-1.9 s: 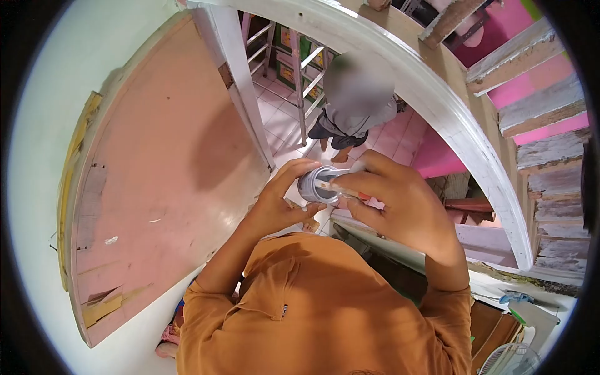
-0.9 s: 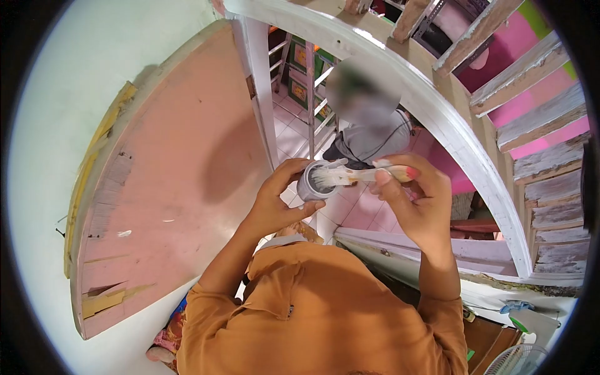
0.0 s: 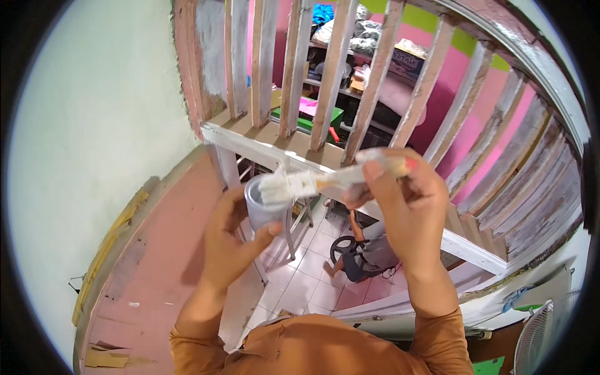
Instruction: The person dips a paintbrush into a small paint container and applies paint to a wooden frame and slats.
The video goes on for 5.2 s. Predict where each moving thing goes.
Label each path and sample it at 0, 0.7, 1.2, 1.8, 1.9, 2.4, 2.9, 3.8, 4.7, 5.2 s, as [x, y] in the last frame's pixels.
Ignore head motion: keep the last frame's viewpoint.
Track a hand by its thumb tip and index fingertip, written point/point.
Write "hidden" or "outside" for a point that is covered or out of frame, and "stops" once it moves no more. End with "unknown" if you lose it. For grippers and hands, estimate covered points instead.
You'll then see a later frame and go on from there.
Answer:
small paint can with stirring stick: [267, 203] [329, 128] [360, 83] [360, 91] [355, 97] [325, 169] [324, 232] [342, 266] [322, 262] [327, 263]
paintbrush with red-tipped handle: [336, 179] [424, 72] [459, 39] hidden hidden [544, 51] [532, 42] [541, 69] [541, 63] [549, 86]
left hand: [281, 227]/[259, 185] [340, 137]/[318, 108] [375, 82]/[344, 65] [372, 90]/[348, 74] [367, 100]/[345, 82] [329, 191]/[317, 143] [322, 261]/[318, 211] [339, 286]/[340, 248] [321, 281]/[320, 244] [325, 283]/[323, 246]
right hand: [367, 167]/[360, 157] [469, 56]/[450, 67] [504, 36]/[481, 51] unknown

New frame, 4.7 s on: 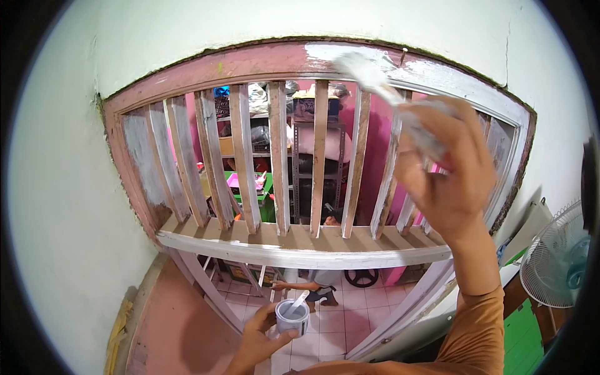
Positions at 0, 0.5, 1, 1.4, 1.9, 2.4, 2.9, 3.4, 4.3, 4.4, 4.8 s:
small paint can with stirring stick: [292, 319] [297, 318] [304, 319] [314, 320] stops
paintbrush with red-tipped handle: [392, 99] [408, 111] [437, 117] [443, 116] [455, 118] [464, 104] [480, 107] [484, 113] [461, 104] [463, 111] [467, 111]
left hand: [298, 333]/[285, 306] [303, 333]/[289, 306] [310, 335]/[297, 307] [319, 337]/[307, 307] [319, 338]/[307, 309] [321, 335]/[310, 308] [321, 332]/[311, 304] [321, 334]/[312, 305] [316, 337]/[308, 317] stops
right hand: [402, 142]/[413, 107] [411, 149]/[422, 118] [437, 153]/[455, 127] [445, 149]/[459, 128] [456, 143]/[471, 125] [472, 129]/[484, 114] [478, 127]/[492, 112] [481, 132]/[494, 119] [463, 131]/[479, 113] [466, 137]/[482, 117] [468, 130]/[481, 110]

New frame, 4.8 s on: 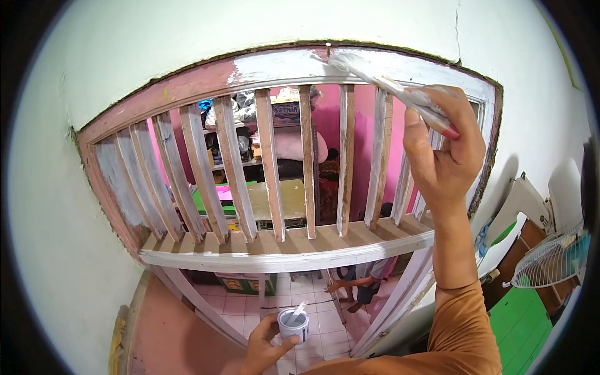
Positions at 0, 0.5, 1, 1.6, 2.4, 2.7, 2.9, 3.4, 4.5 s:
paintbrush with red-tipped handle: [397, 93] [387, 94] [399, 108] [350, 102] [350, 106] [253, 112] [294, 106] [304, 115] [404, 116]
right hand: [403, 113]/[413, 89] [400, 120]/[407, 99] [408, 134]/[421, 112] [346, 140]/[356, 106] [351, 142]/[356, 112] [276, 150]/[262, 122] [308, 143]/[302, 113] [316, 153]/[310, 122] [412, 146]/[418, 126]

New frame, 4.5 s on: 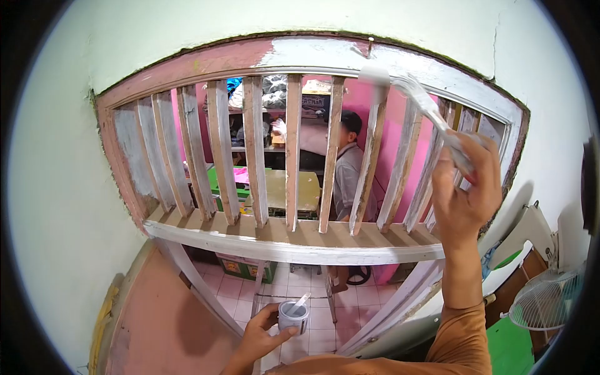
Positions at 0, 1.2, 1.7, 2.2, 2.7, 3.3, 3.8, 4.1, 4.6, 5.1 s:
small paint can with stirring stick: [292, 318] [217, 326] [213, 325] [207, 316] [191, 291] [179, 252] [190, 285] [194, 290] [204, 291] [217, 295]
paintbrush with red-tipped handle: [439, 123] [219, 316] [211, 312] [227, 288] [223, 266] [236, 91] [226, 77] [241, 74] [275, 71] [254, 71]
left hand: [297, 331]/[289, 308] [231, 340]/[206, 316] [229, 337]/[202, 314] [221, 330]/[194, 307] [204, 305]/[182, 281] [184, 264]/[174, 240] [197, 298]/[184, 272] [201, 304]/[189, 279] [213, 304]/[200, 281] [224, 307]/[210, 283]
right hand: [442, 155]/[452, 135] [226, 322]/[219, 310] [212, 314]/[211, 308] [235, 271]/[234, 272] [243, 248]/[238, 252] [266, 82]/[273, 77] [243, 107]/[235, 83] [265, 116]/[253, 83] [293, 113]/[288, 84] [270, 107]/[264, 81]

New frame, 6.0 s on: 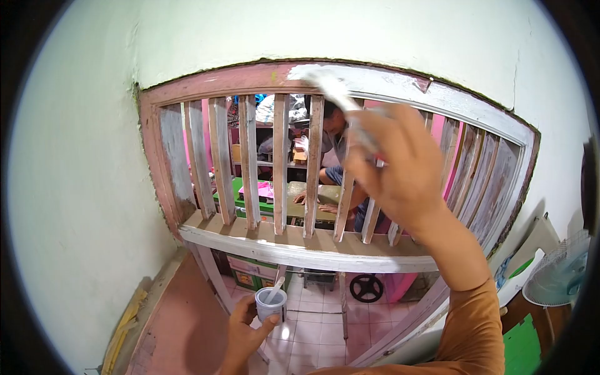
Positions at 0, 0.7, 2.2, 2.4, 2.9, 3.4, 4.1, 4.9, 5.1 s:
small paint can with stirring stick: [270, 306] [273, 310] [285, 316] [287, 316] [287, 316] [294, 317] [303, 314] stops
paintbrush with red-tipped handle: [345, 105] [314, 102] [352, 118] [387, 129] [373, 121] [358, 122] [450, 131] [479, 128] [485, 125]
left hand: [278, 318]/[263, 296] [282, 322]/[264, 298] [295, 329]/[278, 304] [296, 329]/[280, 304] [295, 329]/[279, 305] [303, 330]/[288, 306] [310, 326]/[296, 304] stops
right hand: [356, 144]/[360, 120] [332, 136]/[327, 113] [362, 147]/[366, 126] [388, 161]/[398, 136] [379, 152]/[385, 133] [365, 156]/[370, 135] [450, 159]/[462, 148] [497, 148]/[499, 141] [504, 142]/[505, 134]

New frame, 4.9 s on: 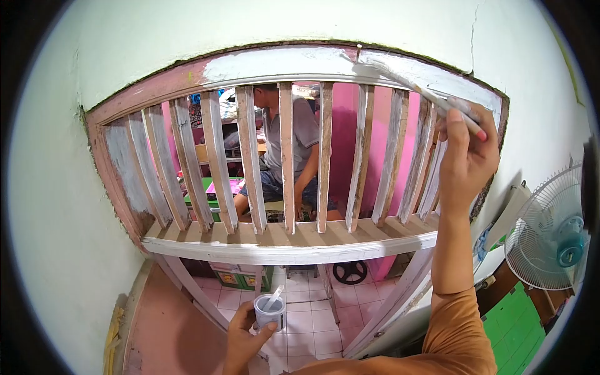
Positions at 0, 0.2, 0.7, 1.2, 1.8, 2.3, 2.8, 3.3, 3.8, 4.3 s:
small paint can with stirring stick: [269, 312] [270, 314] [269, 314] [271, 313] [281, 313] [283, 314] [278, 315] [280, 314] [284, 313] [286, 312]
paintbrush with red-tipped handle: [425, 93] [432, 90] [442, 69] [373, 30] [343, 41] [389, 85] [421, 90] [420, 77] [410, 63] [437, 74]
left hand: [277, 324]/[260, 301] [277, 325]/[261, 303] [277, 324]/[262, 303] [279, 324]/[266, 304] [287, 323]/[275, 304] [289, 324]/[276, 304] [283, 324]/[272, 305] [286, 324]/[274, 305] [290, 324]/[278, 305] [292, 323]/[279, 304]
right hand: [450, 114]/[453, 106] [460, 107]/[461, 97] [475, 72]/[465, 67] [388, 18]/[392, 21] [380, 24]/[392, 30] [400, 105]/[404, 86] [435, 111]/[442, 96] [430, 91]/[435, 76] [420, 68]/[419, 57] [451, 77]/[456, 66]

